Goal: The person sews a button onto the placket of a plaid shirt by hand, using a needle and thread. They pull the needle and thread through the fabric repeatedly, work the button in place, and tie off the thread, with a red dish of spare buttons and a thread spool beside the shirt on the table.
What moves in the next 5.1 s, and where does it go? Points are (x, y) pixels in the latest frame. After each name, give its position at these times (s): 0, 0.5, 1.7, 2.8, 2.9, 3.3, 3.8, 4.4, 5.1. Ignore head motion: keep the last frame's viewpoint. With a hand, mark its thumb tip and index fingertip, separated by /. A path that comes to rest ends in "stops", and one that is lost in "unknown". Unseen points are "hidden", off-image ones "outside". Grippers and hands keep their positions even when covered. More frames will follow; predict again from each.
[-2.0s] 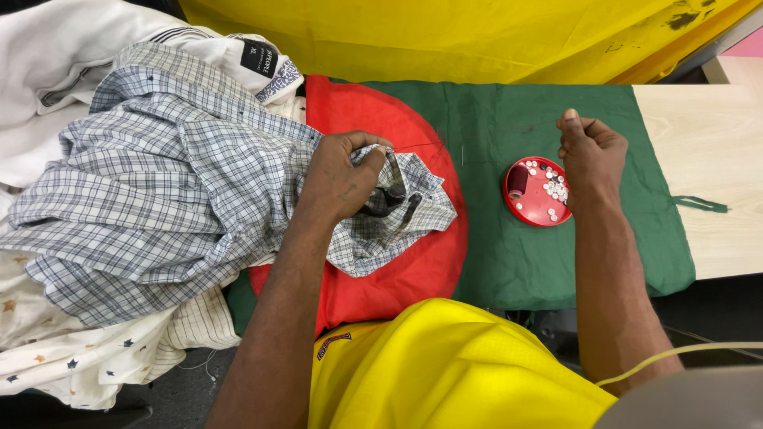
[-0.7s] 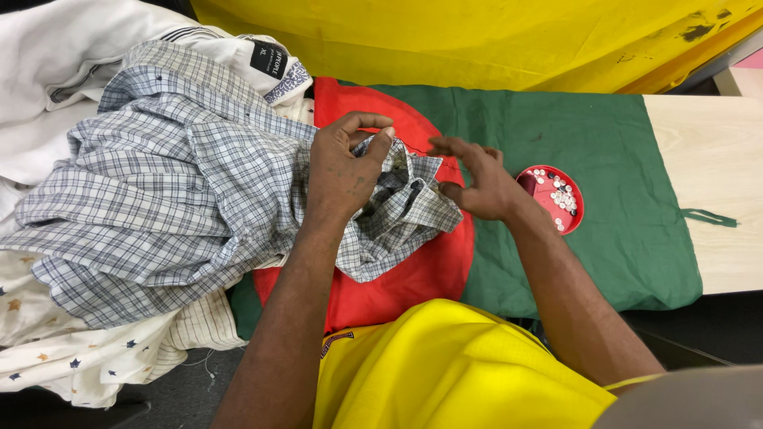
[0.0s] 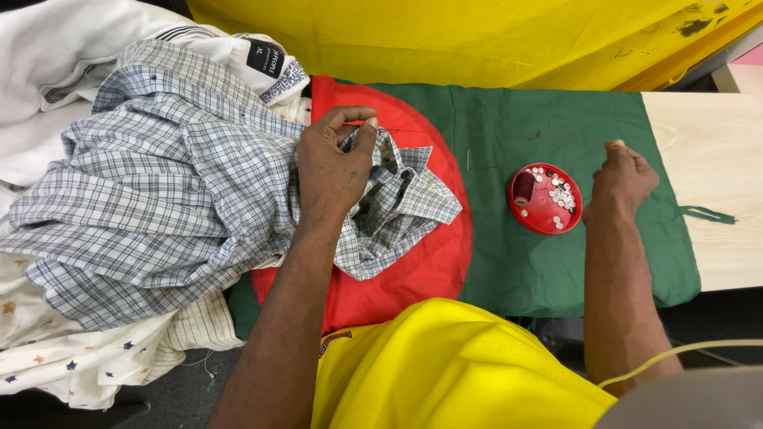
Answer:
sewing needle with dark thread: (609, 143) hidden (482, 145) (511, 134) (480, 144) (412, 152) (438, 142) (435, 152) (446, 149)
left hand: (372, 127)/(371, 119) (401, 135)/(400, 124) (395, 131)/(389, 113) (390, 132)/(385, 112) (390, 130)/(388, 111) (408, 141)/(407, 108) (420, 142)/(415, 133) (424, 148)/(412, 156) (428, 152)/(422, 136)
right hand: (614, 140)/(609, 145) (428, 164)/(424, 119) (495, 148)/(498, 153) (515, 130)/(533, 137) (486, 155)/(487, 144) (413, 164)/(414, 158) (444, 149)/(433, 149) (445, 160)/(438, 161) (451, 153)/(450, 162)

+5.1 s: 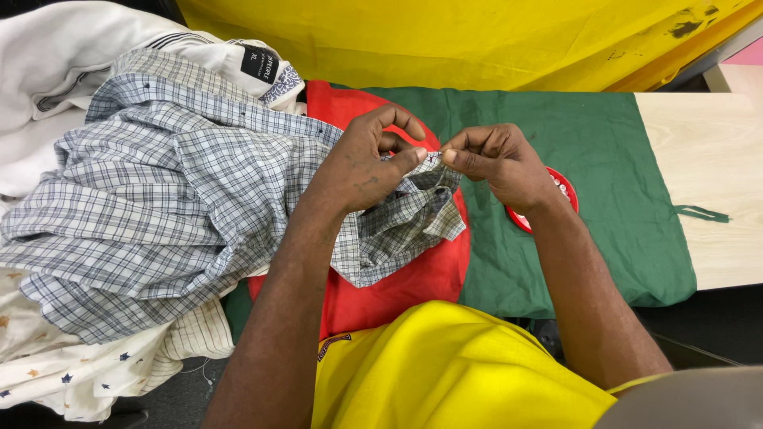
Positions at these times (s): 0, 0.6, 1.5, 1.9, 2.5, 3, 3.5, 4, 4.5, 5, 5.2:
sewing needle with dark thread: (441, 153) (467, 119) (429, 128) (419, 141) hidden hidden hidden hidden hidden (485, 154) (473, 147)
left hand: (423, 156)/(417, 140) (414, 158)/(429, 150) (427, 162)/(422, 167) (418, 155)/(413, 161) (409, 154)/(399, 171) (413, 160)/(412, 179) (408, 178)/(400, 193) (399, 187)/(397, 190) (407, 158)/(395, 131) (483, 148)/(462, 162) (477, 133)/(474, 153)
right hand: (446, 156)/(445, 165) (485, 112)/(487, 147) (438, 132)/(441, 142) (421, 134)/(449, 167) (414, 158)/(423, 175) (414, 136)/(422, 173) (415, 154)/(443, 183) (409, 163)/(438, 179) (494, 105)/(493, 152) (562, 91)/(444, 109) (550, 99)/(434, 104)

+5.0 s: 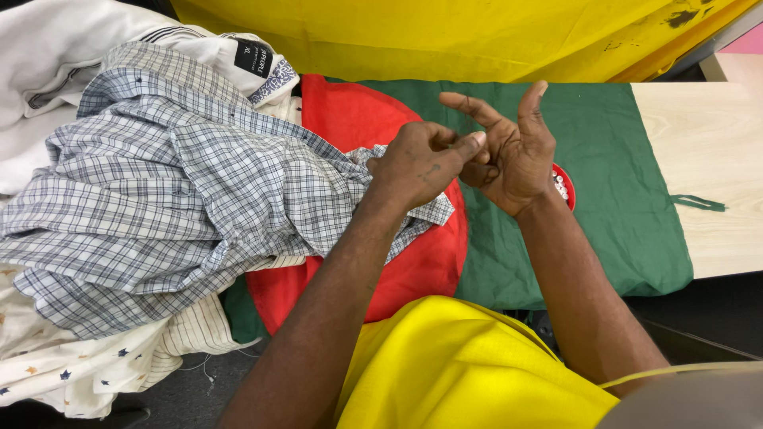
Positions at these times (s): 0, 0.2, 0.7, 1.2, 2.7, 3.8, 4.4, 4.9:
sewing needle with dark thread: (482, 145) (469, 138) (467, 144) (493, 145) (459, 116) (477, 115) (458, 114) (453, 123)
left hand: (479, 139)/(459, 154) (473, 124)/(470, 145) (375, 87)/(385, 100) (419, 99)/(336, 19) (430, 129)/(428, 146) (452, 144)/(445, 145) (455, 126)/(443, 139) (447, 118)/(438, 133)
right hand: (558, 80)/(440, 99) (547, 88)/(429, 94) (484, 143)/(473, 152) (504, 138)/(505, 160) (469, 112)/(468, 119) (487, 110)/(490, 113) (479, 108)/(459, 105) (464, 126)/(455, 114)

